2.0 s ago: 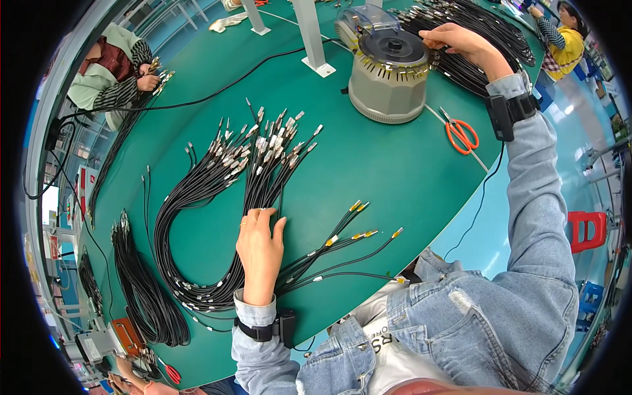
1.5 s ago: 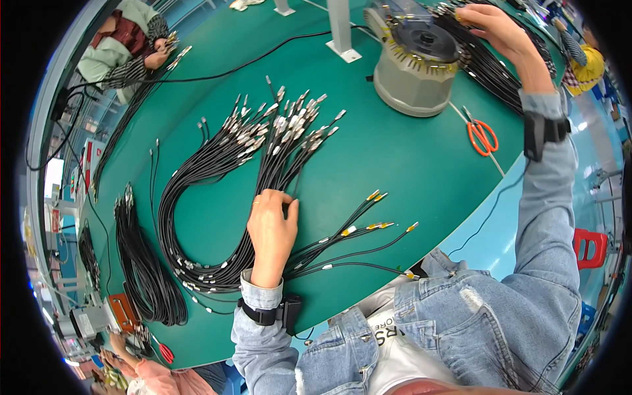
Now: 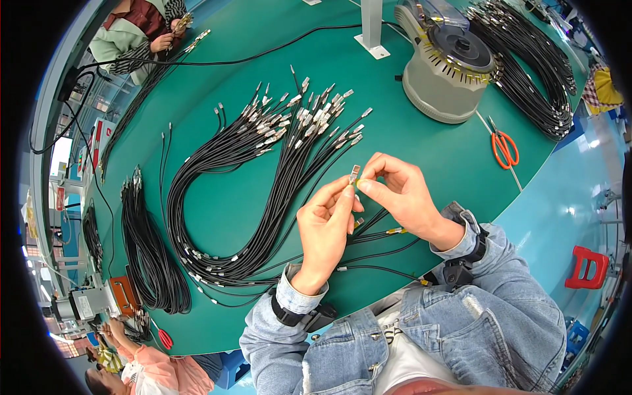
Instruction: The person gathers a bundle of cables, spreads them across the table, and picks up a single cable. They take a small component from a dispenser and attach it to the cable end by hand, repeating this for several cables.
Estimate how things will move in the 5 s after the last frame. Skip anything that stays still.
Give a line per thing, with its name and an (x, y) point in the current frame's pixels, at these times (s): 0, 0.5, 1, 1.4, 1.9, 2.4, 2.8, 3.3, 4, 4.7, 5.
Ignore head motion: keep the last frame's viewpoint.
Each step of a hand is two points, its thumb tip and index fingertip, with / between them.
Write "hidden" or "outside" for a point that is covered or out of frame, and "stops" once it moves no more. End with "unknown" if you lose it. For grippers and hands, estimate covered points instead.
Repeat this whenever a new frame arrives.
black cable with metal plug: (350, 192) (349, 191) (349, 191) (349, 191) (346, 198) (337, 202) (340, 203) (343, 192) (346, 196) (349, 211) (354, 201)
left hand: (351, 192)/(353, 179) (351, 191)/(354, 180) (351, 192)/(353, 180) (350, 192)/(354, 182) (340, 186)/(349, 195) (330, 183)/(339, 193) (333, 185)/(342, 196) (344, 192)/(349, 193) (344, 197)/(352, 198) (348, 198)/(364, 212) (351, 195)/(365, 211)

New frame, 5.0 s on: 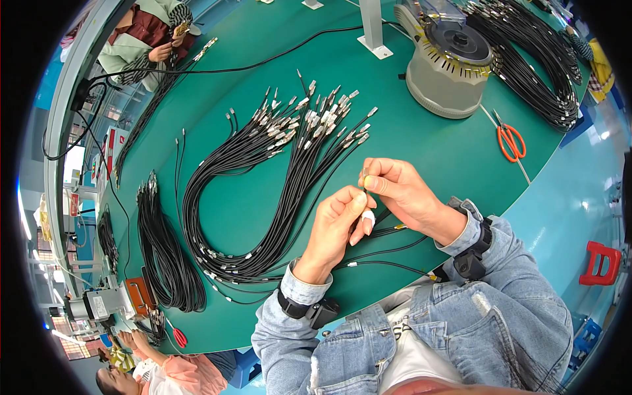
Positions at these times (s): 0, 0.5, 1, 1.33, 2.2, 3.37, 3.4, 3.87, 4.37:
black cable with metal plug: (362, 197) (360, 197) (349, 234) (349, 234) (349, 234) hidden hidden hidden hidden
black cable with metal plug: hidden hidden hidden hidden (324, 161) (356, 192) stops
small yellow tape piece: (364, 185) (364, 182) (365, 221) (365, 221) (365, 221) hidden hidden hidden hidden
small yellow tape piece: hidden hidden hidden (487, 47) (402, 130) (358, 185) stops
left hand: (358, 191)/(372, 207) (355, 194)/(369, 214) (356, 195)/(350, 185) (321, 190)/(314, 179) (329, 158)/(321, 150) (355, 195)/(357, 195) (355, 195)/(358, 195) (358, 196)/(360, 196) (361, 198)/(361, 196)
right hand: (369, 180)/(373, 189) (374, 178)/(362, 182) (503, 34)/(499, 35) (491, 43)/(492, 47) (412, 123)/(412, 133) (365, 190)/(369, 189) stops

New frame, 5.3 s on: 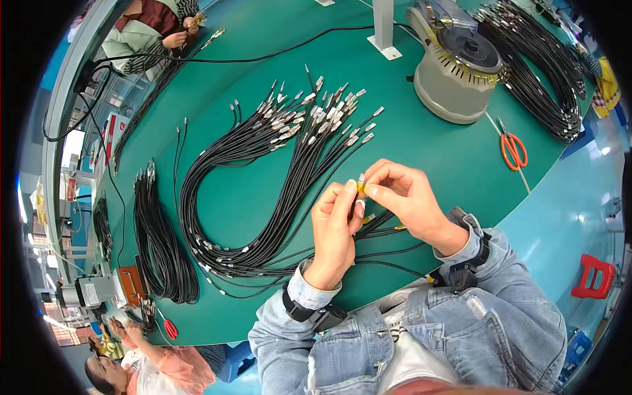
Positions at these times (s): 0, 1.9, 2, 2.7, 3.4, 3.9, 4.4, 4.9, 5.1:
black cable with metal plug: (354, 203) (353, 205) (353, 205) (362, 190) (357, 193) (347, 194) (354, 190) (361, 193) (361, 192)
left hand: (347, 183)/(357, 199) (366, 195)/(362, 184) (366, 195)/(362, 184) (359, 190)/(360, 189) (350, 191)/(353, 189) (355, 193)/(351, 181) (355, 191)/(354, 185) (359, 196)/(365, 197) (358, 194)/(366, 196)
right hand: (370, 190)/(369, 192) (375, 190)/(376, 189) (375, 190)/(376, 189) (371, 193)/(374, 191) (370, 193)/(370, 193) (371, 183)/(365, 179) (371, 188)/(370, 190) stops

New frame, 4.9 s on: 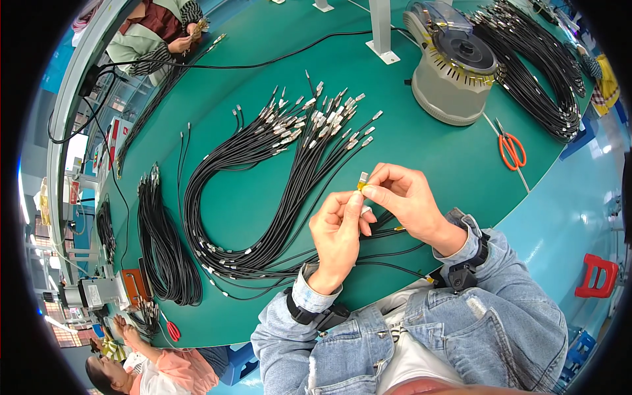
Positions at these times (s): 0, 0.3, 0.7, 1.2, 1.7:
left hand: (358, 197)/(364, 198) (357, 195)/(365, 197) (358, 197)/(371, 205) (348, 188)/(366, 207) (354, 193)/(368, 212)
right hand: (370, 190)/(367, 193) (369, 191)/(368, 192) (369, 190)/(369, 192) (370, 184)/(358, 181) (368, 192)/(362, 194)

